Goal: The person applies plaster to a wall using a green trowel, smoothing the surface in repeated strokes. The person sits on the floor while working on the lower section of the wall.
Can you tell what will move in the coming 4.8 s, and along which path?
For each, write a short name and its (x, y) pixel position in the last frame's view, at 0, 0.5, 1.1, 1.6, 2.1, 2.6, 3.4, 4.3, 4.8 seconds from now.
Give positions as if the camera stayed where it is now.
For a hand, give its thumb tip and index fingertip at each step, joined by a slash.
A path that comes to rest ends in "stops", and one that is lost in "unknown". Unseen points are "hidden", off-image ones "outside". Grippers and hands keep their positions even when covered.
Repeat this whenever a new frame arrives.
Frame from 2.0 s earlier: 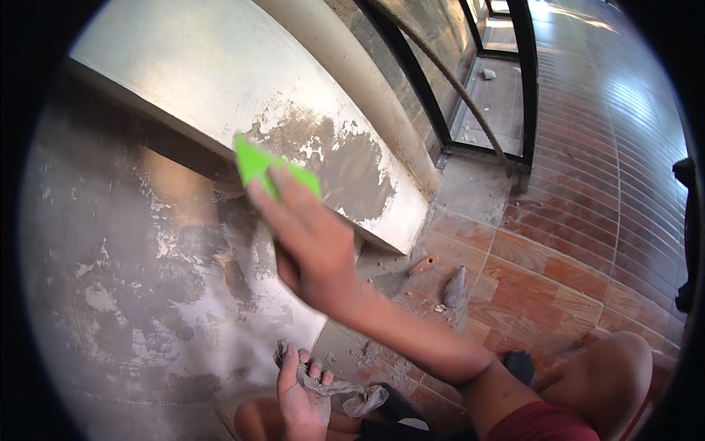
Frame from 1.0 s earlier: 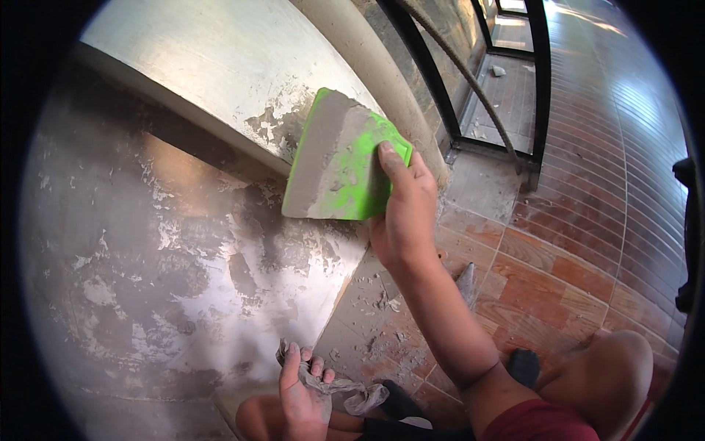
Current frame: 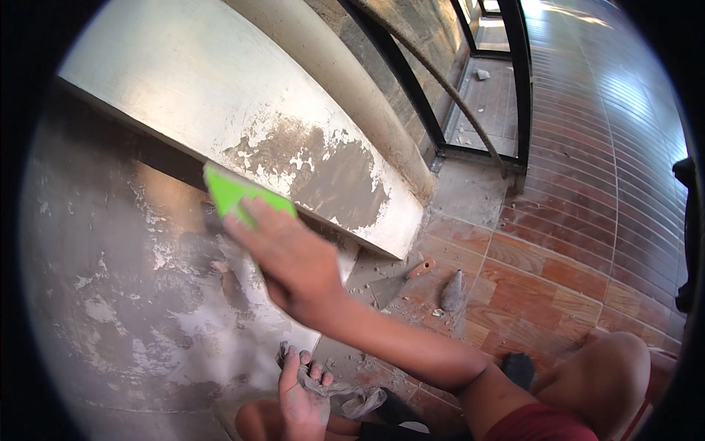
green plastic trowel: (243, 197) (269, 178) (268, 132) (337, 108) (290, 120) (322, 135) (292, 215) (420, 210) (359, 237)
crumpled plaster-stained plastic bag: (333, 392) (338, 391) (341, 388) (339, 391) (338, 390) (331, 392) (334, 393) (342, 408) (340, 407)
left hand: (285, 350)/(291, 351) (289, 353)/(294, 352) (297, 349)/(301, 351) (290, 353)/(297, 353) (287, 352)/(294, 351) (279, 354)/(286, 355) (285, 355)/(291, 356) (268, 377)/(283, 378) (272, 373)/(285, 377)
right hand: (263, 248)/(232, 208) (258, 223)/(233, 191) (256, 185)/(228, 148) (318, 146)/(308, 108) (278, 177)/(253, 142) (313, 185)/(295, 156) (309, 242)/(302, 209) (417, 214)/(413, 210) (357, 270)/(358, 238)

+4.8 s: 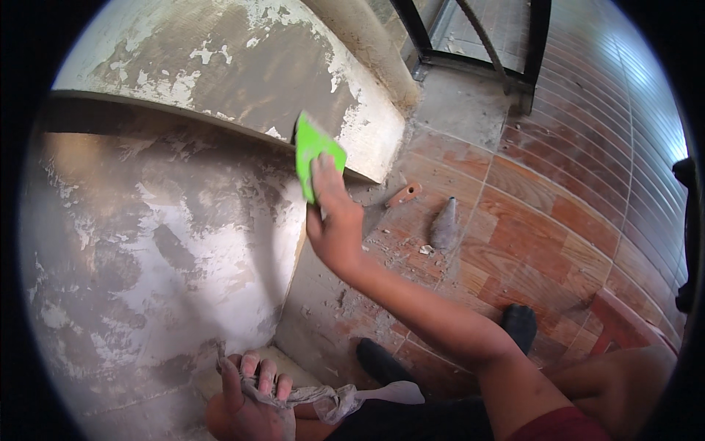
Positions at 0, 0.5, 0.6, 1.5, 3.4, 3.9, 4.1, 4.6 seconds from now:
green plastic trowel: (318, 157) (342, 153) (383, 120) (299, 204) (247, 153) (315, 89) (278, 138) (312, 52)
left hand: (217, 359)/(234, 361) (216, 355)/(236, 360) (218, 356)/(237, 364) (229, 346)/(248, 356) (227, 349)/(243, 357) unknown
right hand: (319, 201)/(316, 157) (357, 194)/(347, 154) (374, 145)/(377, 104) (339, 222)/(309, 206) (263, 203)/(227, 169) (308, 129)/(308, 84) (280, 191)/(261, 152) (317, 101)/(310, 56)

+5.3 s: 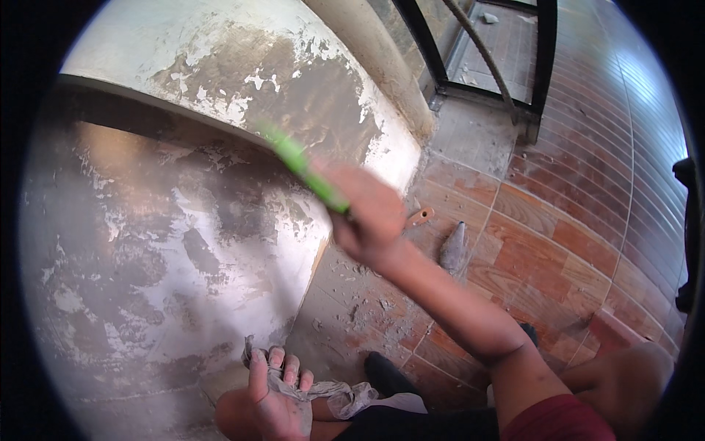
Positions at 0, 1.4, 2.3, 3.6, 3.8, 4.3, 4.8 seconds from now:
green plastic trowel: (300, 165) (316, 209) (342, 56) (230, 57) (207, 115) (230, 43) (228, 77)
crumpled plaster-stained plastic bag: (321, 390) (334, 383) (296, 394) (306, 384) (310, 383) (315, 376) (322, 373)
left hand: (247, 348)/(263, 357) (270, 340)/(276, 339) (245, 348)/(252, 350) (249, 338)/(251, 339) (250, 338)/(254, 339) (257, 333)/(261, 332) (262, 327)/(267, 329)
right hand: (320, 190)/(308, 163) (337, 239)/(323, 216) (363, 78)/(360, 58) (238, 112)/(215, 58) (225, 165)/(187, 124) (239, 100)/(209, 48) (261, 131)/(225, 77)

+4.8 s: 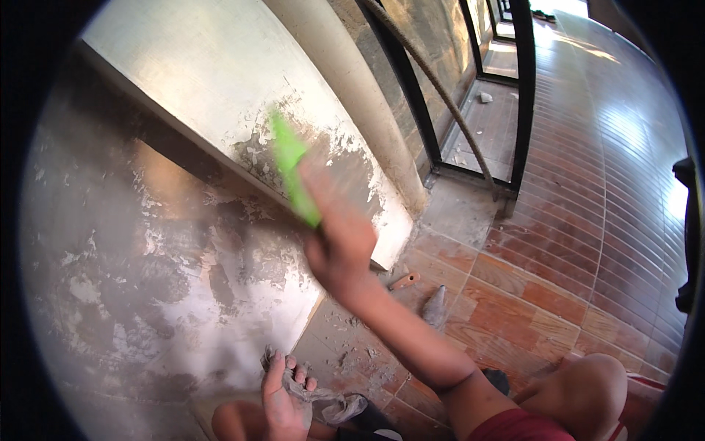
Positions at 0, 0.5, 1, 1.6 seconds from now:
green plastic trowel: (293, 165) (261, 160) (379, 188) (491, 69)
crumpled plaster-stained plastic bag: (319, 395) (314, 397) (318, 386) (347, 320)
left hand: (274, 352)/(276, 354) (271, 356)/(272, 357) (290, 343)/(290, 346) (333, 295)/(332, 298)
right hand: (307, 207)/(296, 169) (266, 205)/(244, 172) (392, 207)/(396, 189) (526, 86)/(523, 79)

